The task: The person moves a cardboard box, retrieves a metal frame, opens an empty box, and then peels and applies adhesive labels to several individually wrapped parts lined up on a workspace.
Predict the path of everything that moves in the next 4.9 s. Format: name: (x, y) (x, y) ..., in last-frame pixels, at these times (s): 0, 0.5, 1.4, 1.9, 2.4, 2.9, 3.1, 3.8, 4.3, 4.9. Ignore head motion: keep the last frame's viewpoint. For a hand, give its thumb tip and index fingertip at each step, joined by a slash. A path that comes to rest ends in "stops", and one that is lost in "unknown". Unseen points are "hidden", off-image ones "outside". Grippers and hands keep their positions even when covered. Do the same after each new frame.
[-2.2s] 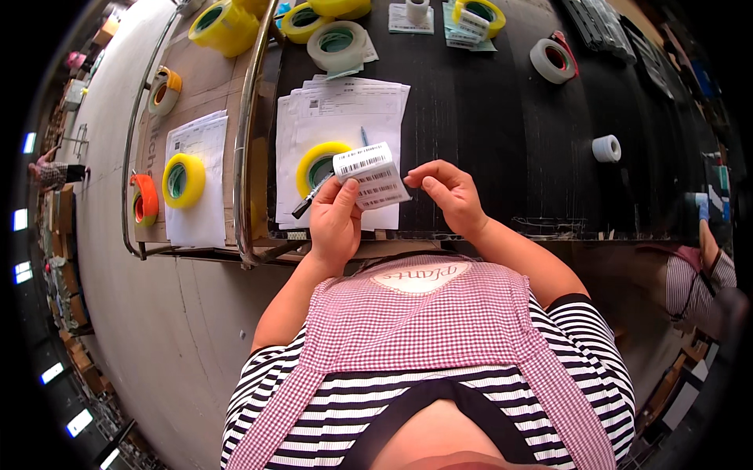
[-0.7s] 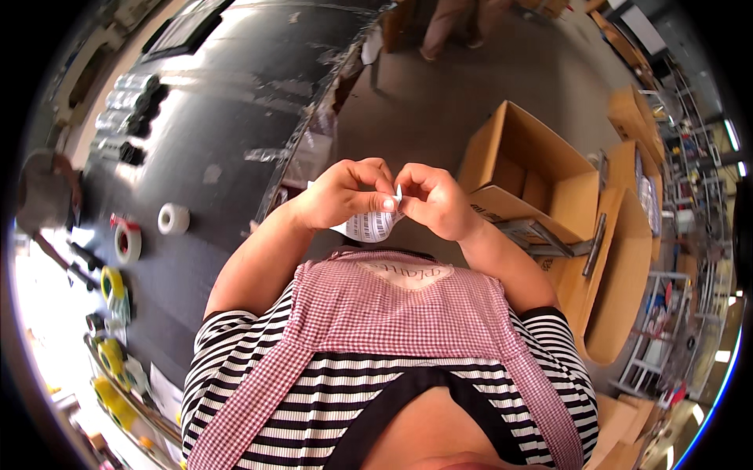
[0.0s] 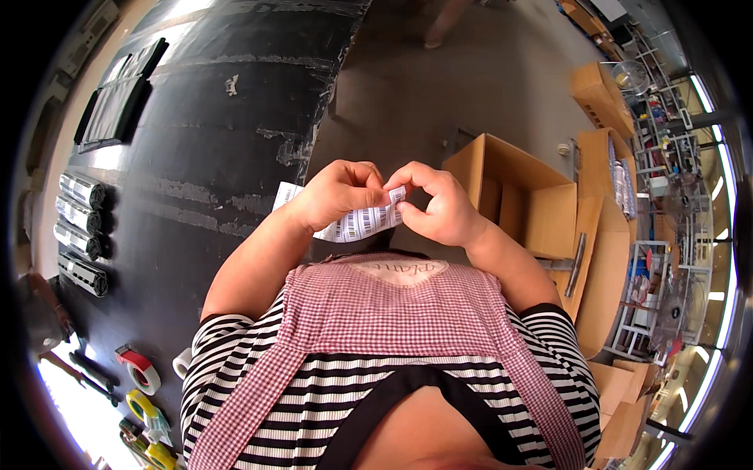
barcode label backing sheet: (356, 220) (393, 89) outside outside outside outside outside outside outside outside
small barcode sticker: hidden (445, 46) outside outside outside outside outside stops
left hand: (387, 198)/(376, 202) (401, 66)/(401, 73) outside outside outside outside outside outside outside outside
right hand: (400, 205)/(393, 191) (444, 68)/(448, 61) outside outside outside outside outside outside outside outside

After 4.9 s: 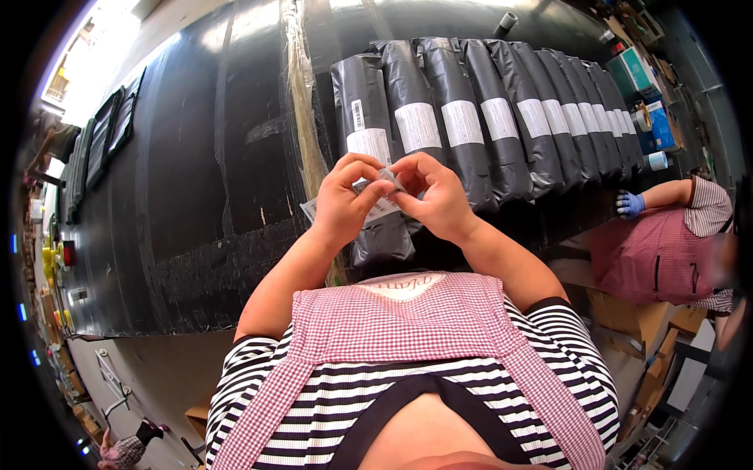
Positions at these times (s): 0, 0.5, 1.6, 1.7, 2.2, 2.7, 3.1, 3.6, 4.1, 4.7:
barcode label backing sheet: (374, 206) (389, 191) (373, 194) (373, 194) (429, 168) (444, 158) (431, 178) (432, 178) (428, 178) (465, 174)
small barcode sticker: hidden (429, 149) (409, 90) stops
small barcode sticker: hidden hidden hidden hidden hidden (476, 96) (454, 88) stops
left hand: (387, 184)/(382, 179) (403, 169)/(392, 163) (438, 197)/(427, 192) (438, 195)/(429, 188) (439, 147)/(427, 146) (457, 143)/(434, 142) (473, 181)/(459, 170) (474, 182)/(459, 171) (472, 178)/(458, 169) (476, 161)/(466, 151)
right hand: (388, 198)/(391, 172) (426, 152)/(426, 150) (400, 89)/(412, 62) (395, 74)/(410, 55) (440, 161)/(441, 150) (467, 102)/(465, 102) (446, 95)/(446, 90) (446, 102)/(447, 89) (442, 70)/(454, 56) (483, 167)/(487, 159)

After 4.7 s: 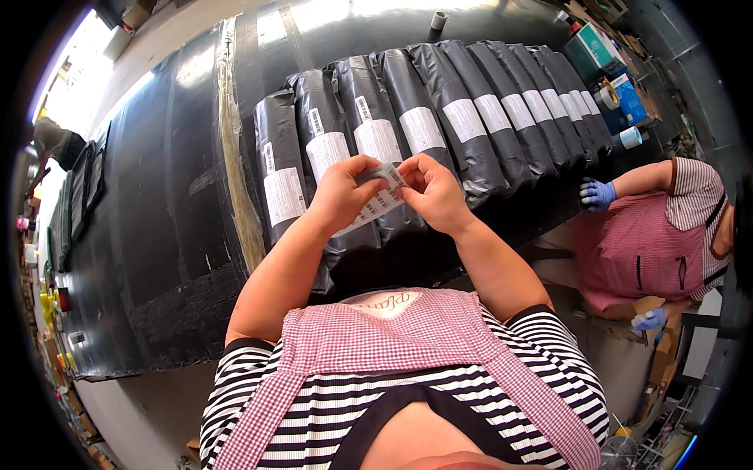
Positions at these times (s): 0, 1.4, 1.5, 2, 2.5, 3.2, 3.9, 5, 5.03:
barcode label backing sheet: (376, 200) (425, 211) (425, 210) (436, 166) (452, 158) (467, 180) (473, 147) (493, 176) (493, 176)
small barcode sticker: hidden hidden hidden hidden (465, 99) (441, 93) (448, 89) stops
left hand: (385, 185)/(377, 175) (449, 199)/(438, 193) (450, 198)/(440, 192) (441, 148)/(427, 145) (456, 146)/(442, 147) (482, 174)/(468, 170) (474, 131)/(464, 134) (504, 172)/(496, 164) (504, 172)/(496, 164)
right hand: (396, 189)/(399, 179) (394, 100)/(401, 66) (390, 84)/(402, 59) (449, 158)/(447, 150) (461, 104)/(460, 102) (441, 102)/(439, 93) (482, 127)/(477, 122) (473, 90)/(471, 85) (473, 90)/(471, 85)

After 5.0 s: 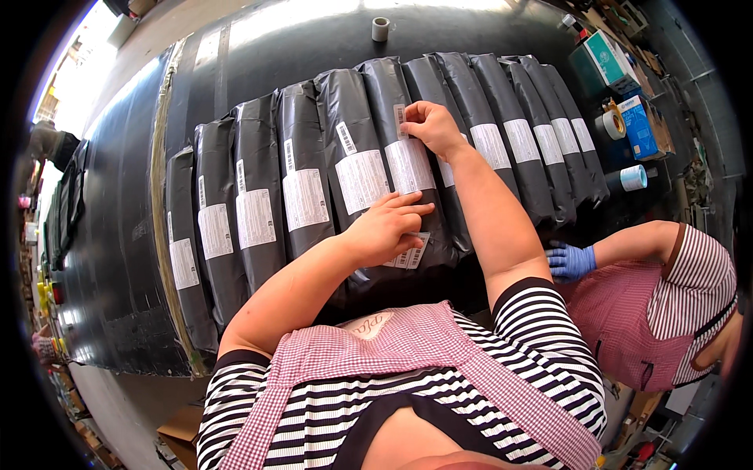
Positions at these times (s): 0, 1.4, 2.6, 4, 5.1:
barcode label backing sheet: (398, 250) (403, 233) (459, 247) (496, 214) (490, 222)
small barcode sticker: hidden hidden hidden (482, 113) (462, 112)
left hand: (416, 246)/(404, 236) (410, 219)/(402, 207) (475, 234)/(461, 230) (509, 204)/(498, 195) (501, 215)/(491, 208)
right hand: (401, 126)/(401, 118) (425, 224)/(429, 218) (431, 129)/(431, 110) (481, 115)/(481, 112) (454, 93)/(467, 65)

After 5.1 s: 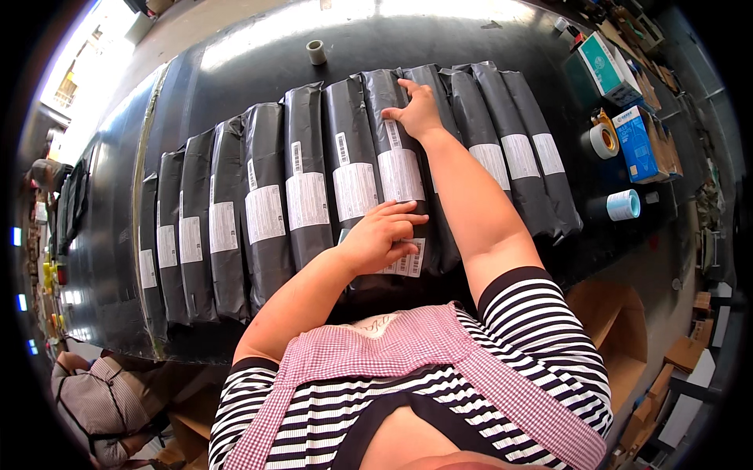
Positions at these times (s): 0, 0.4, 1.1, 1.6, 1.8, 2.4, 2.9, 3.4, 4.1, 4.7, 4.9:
barcode label backing sheet: (398, 258) (399, 228) (423, 228) (430, 259) (430, 259) (428, 256) (436, 248) (463, 209) (476, 239) (478, 239) (483, 206)
small barcode sticker: (393, 134) (366, 136) stops
small barcode sticker: hidden hidden (449, 133) (439, 123) stops
small barcode sticker: hidden hidden hidden hidden hidden hidden hidden (486, 201) (466, 127) (462, 129) (477, 128)
left hand: (413, 252)/(401, 243) (406, 212)/(402, 210) (437, 216)/(425, 210) (451, 253)/(445, 240) (451, 252)/(443, 241) (448, 248)/(437, 239) (458, 231)/(440, 225) (471, 201)/(457, 196) (490, 235)/(482, 229) (490, 234)/(484, 226) (494, 198)/(486, 190)
right hand: (383, 114)/(402, 81) (414, 172)/(412, 170) (447, 135)/(448, 131) (438, 128)/(439, 121) (438, 136)/(438, 120) (429, 106)/(444, 89) (463, 241)/(468, 234) (493, 191)/(494, 191) (469, 132)/(470, 124) (460, 109)/(469, 84) (510, 170)/(504, 167)

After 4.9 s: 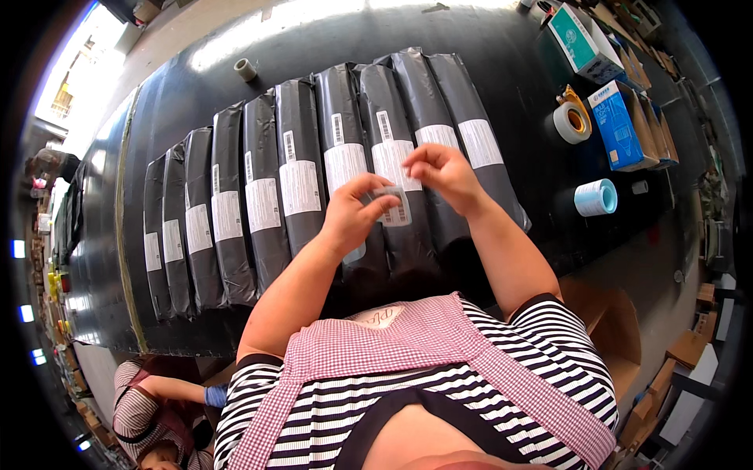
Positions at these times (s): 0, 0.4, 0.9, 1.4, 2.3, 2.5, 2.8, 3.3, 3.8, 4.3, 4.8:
barcode label backing sheet: (384, 211) (416, 202) (422, 224) (422, 225) (436, 201) (438, 201) (436, 198) (444, 223) (445, 223) (446, 224) (422, 222)
small barcode sticker: hidden (427, 185) (426, 108) (421, 113) (429, 110) stops
small barcode sticker: hidden hidden hidden hidden hidden (475, 176) (493, 127) (478, 102) (476, 103) (468, 104) (461, 121)
left hand: (396, 203)/(388, 193) (420, 190)/(413, 183) (451, 221)/(440, 211) (450, 223)/(435, 218) (450, 177)/(440, 173) (448, 181)/(441, 176) (442, 189)/(437, 186) (452, 223)/(449, 215) (451, 224)/(449, 214) (452, 224)/(450, 216) (426, 210)/(421, 204)
right hand: (409, 170)/(407, 166) (434, 195)/(434, 189) (428, 111)/(429, 106) (424, 124)/(423, 111) (450, 190)/(456, 181) (455, 183)/(459, 181) (480, 129)/(479, 128) (469, 110)/(467, 103) (467, 117)/(466, 104) (452, 90)/(468, 60) (451, 219)/(397, 232)

